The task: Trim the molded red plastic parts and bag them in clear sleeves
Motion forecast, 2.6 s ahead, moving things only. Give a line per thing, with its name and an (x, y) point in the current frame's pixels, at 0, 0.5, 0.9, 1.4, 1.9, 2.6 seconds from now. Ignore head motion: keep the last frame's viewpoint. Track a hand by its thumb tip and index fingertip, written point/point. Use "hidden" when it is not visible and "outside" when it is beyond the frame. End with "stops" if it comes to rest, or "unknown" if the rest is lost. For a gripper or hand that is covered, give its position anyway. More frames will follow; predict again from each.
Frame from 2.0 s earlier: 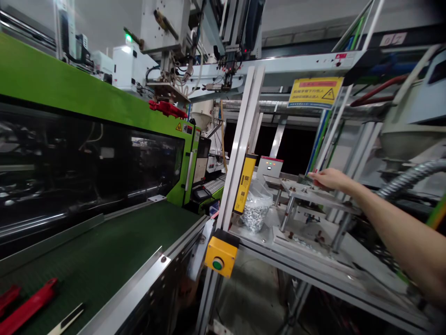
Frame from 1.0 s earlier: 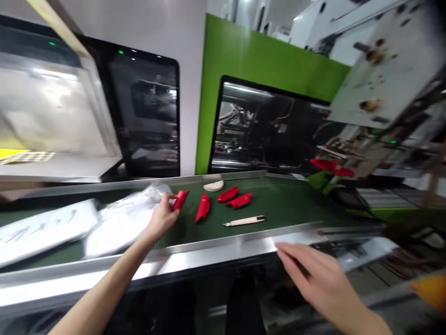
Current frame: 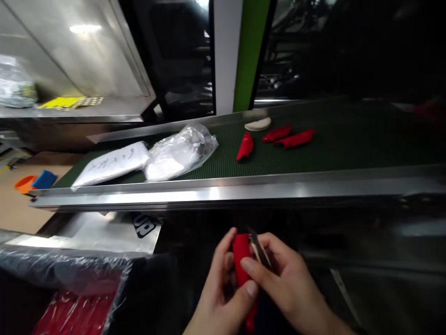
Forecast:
red molded plastic part: (243, 270) (233, 292) (241, 269) (231, 263) (227, 272) (229, 285)
white-handled craft knife: (261, 253) (284, 266) (263, 236) (252, 235) (250, 238) (251, 253)
left hand: (255, 279)/(233, 232) (243, 267)/(244, 263) (235, 234)/(251, 241) (223, 233)/(238, 236) (220, 240)/(235, 242) (217, 243)/(234, 244)
right hand: (244, 255)/(242, 254) (285, 282)/(269, 258) (279, 242)/(261, 220) (265, 237)/(244, 224) (261, 243)/(239, 231) (267, 264)/(244, 253)

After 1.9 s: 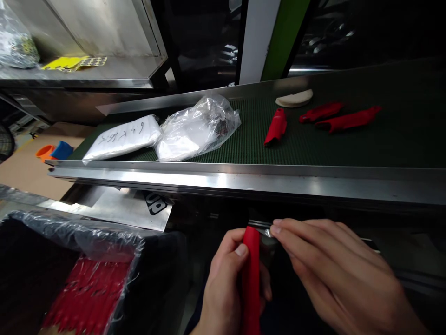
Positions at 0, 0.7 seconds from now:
red molded plastic part: (251, 279) (256, 299)
white-handled craft knife: (269, 233) (270, 249)
right hand: (298, 251)/(271, 234) (309, 281)/(279, 265)

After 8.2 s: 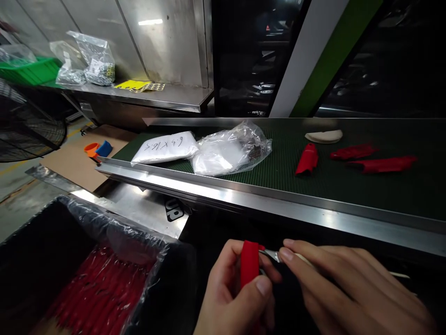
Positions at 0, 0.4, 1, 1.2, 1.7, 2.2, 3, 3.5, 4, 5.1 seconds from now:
red molded plastic part: (249, 270) (249, 272) (255, 294) (250, 278) (255, 278) (259, 326) outside (225, 273) (223, 270) hidden
white-handled craft knife: (300, 260) (297, 259) (296, 226) (281, 259) (280, 262) (301, 271) (331, 272) (280, 322) (280, 252) (279, 178)
left hand: (273, 276)/(266, 268) (271, 278)/(266, 269) (279, 309)/(269, 292) (257, 279)/(269, 280) (259, 281)/(284, 295) (250, 283)/(284, 311) (259, 313)/outside (214, 231)/(235, 224) (208, 229)/(233, 222) unknown
right hand: (308, 278)/(280, 257) (301, 283)/(276, 258) (316, 251)/(296, 232) (311, 286)/(284, 268) (305, 286)/(278, 266) (319, 302)/(289, 285) (321, 282)/(297, 291) (294, 333)/(265, 325) unknown

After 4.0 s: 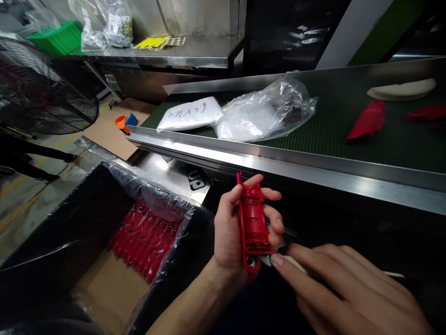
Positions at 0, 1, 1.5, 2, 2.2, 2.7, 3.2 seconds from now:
red molded plastic part: (254, 223) hidden hidden (237, 196) (244, 201) (273, 224) (296, 229)
white-handled craft knife: (315, 217) (320, 143) (356, 148) stops
clear plastic sleeve: hidden hidden (259, 121) (270, 152) (266, 182) (266, 216) (268, 217)

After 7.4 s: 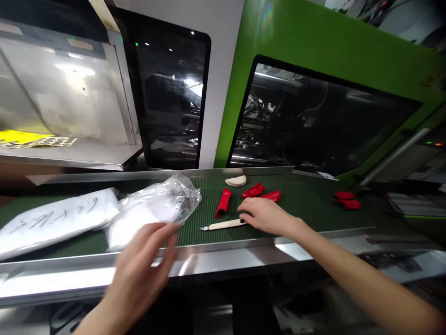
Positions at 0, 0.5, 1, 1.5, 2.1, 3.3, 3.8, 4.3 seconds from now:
red molded plastic part: (224, 202) (222, 188) outside outside outside outside outside outside
white-handled craft knife: (224, 224) (244, 218) (255, 271) (222, 310) (222, 319) outside outside outside
left hand: (191, 227)/(198, 214) (215, 195)/(216, 193) (210, 308)/(216, 290) outside/(209, 331) outside/(211, 334) outside/(199, 323) (178, 327)/(194, 311) outside/(196, 329)
right hand: (245, 213)/(241, 214) (258, 215)/(250, 218) (255, 284)/(240, 271) (251, 317)/(220, 306) (256, 327)/(223, 322) outside unknown

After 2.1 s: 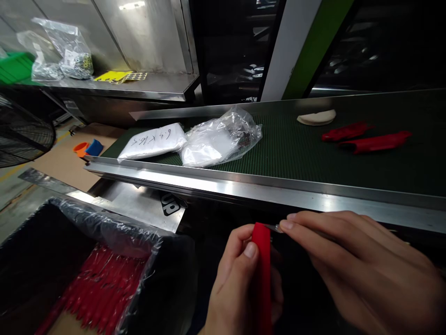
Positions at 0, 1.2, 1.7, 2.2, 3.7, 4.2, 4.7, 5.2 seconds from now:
red molded plastic part: (261, 274) (252, 269) (246, 258) (245, 253) (259, 274) (263, 276) (266, 281) (267, 305)
white-handled craft knife: (280, 228) (291, 276) (299, 264) (305, 252) (304, 252) (302, 255) (304, 256) (311, 261)
left hand: (252, 240)/(264, 235) (243, 225)/(255, 223) (238, 217)/(251, 214) (260, 244)/(253, 225) (270, 280)/(274, 261) (268, 282)/(282, 263) (271, 292)/(287, 272) (257, 279)/(283, 269)
right hand: (319, 247)/(284, 229) (316, 307)/(276, 282) unknown

